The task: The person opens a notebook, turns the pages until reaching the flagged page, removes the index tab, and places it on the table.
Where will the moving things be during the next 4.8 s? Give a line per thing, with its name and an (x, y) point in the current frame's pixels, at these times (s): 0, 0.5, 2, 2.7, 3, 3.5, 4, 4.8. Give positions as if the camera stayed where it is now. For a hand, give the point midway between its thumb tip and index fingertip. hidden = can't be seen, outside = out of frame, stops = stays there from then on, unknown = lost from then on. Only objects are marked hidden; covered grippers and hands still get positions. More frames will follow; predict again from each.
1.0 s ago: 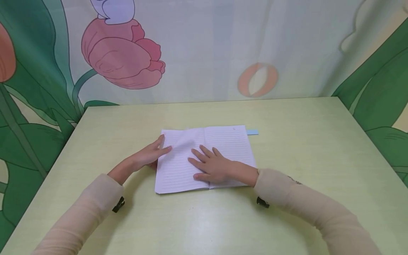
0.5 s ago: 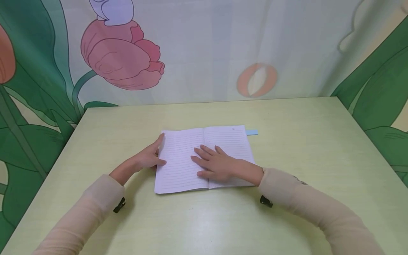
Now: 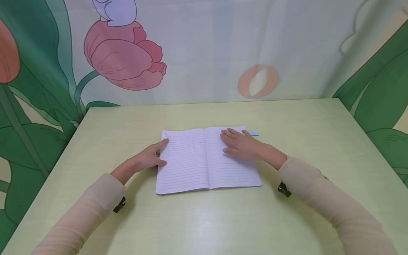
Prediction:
right hand: (221, 141) (237, 133) (226, 145) (199, 161) (195, 167) (208, 150) (228, 132) (238, 133)

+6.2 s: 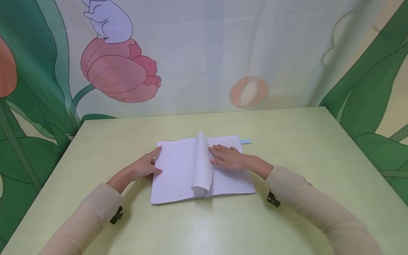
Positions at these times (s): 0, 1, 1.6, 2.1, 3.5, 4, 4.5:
right hand: (210, 151) (200, 161) (228, 142) (231, 144) (203, 160) (188, 170) (207, 152)

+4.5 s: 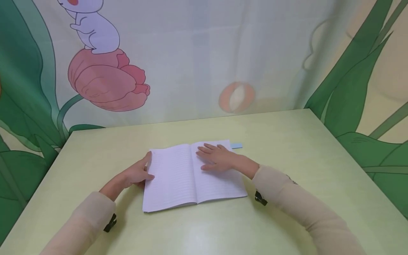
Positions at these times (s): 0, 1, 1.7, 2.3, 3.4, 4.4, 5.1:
left hand: (157, 161) (158, 163) (158, 163) (158, 163) (156, 152) (159, 160) (158, 165)

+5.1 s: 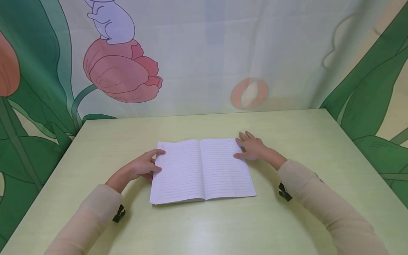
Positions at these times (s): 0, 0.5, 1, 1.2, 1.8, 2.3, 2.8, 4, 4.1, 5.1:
right hand: (233, 144) (231, 146) (222, 142) (213, 139) (181, 168) (179, 189) (207, 155) (230, 145) (231, 145) (213, 139)

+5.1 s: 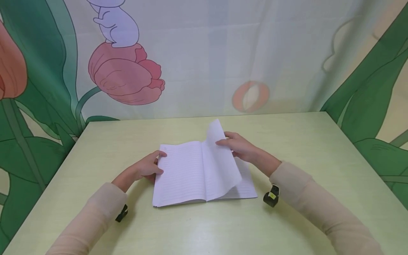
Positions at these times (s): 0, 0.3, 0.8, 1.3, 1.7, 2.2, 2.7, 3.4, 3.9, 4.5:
left hand: (169, 161) (169, 161) (168, 153) (168, 159) (167, 156) (167, 157) (168, 158) (168, 158) (168, 157) (168, 151)
right hand: (215, 141) (199, 150) (184, 166) (196, 158) (222, 147) (232, 149) (231, 149) (213, 145) (189, 161) (185, 196)

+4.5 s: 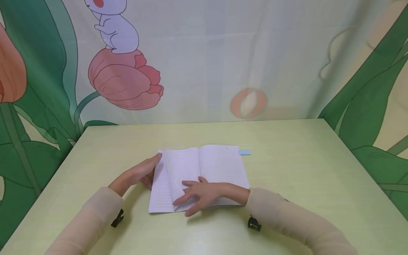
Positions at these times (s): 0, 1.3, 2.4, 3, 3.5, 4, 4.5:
right hand: (182, 202) (220, 156) (230, 155) (224, 160) (212, 164) (197, 169) unknown

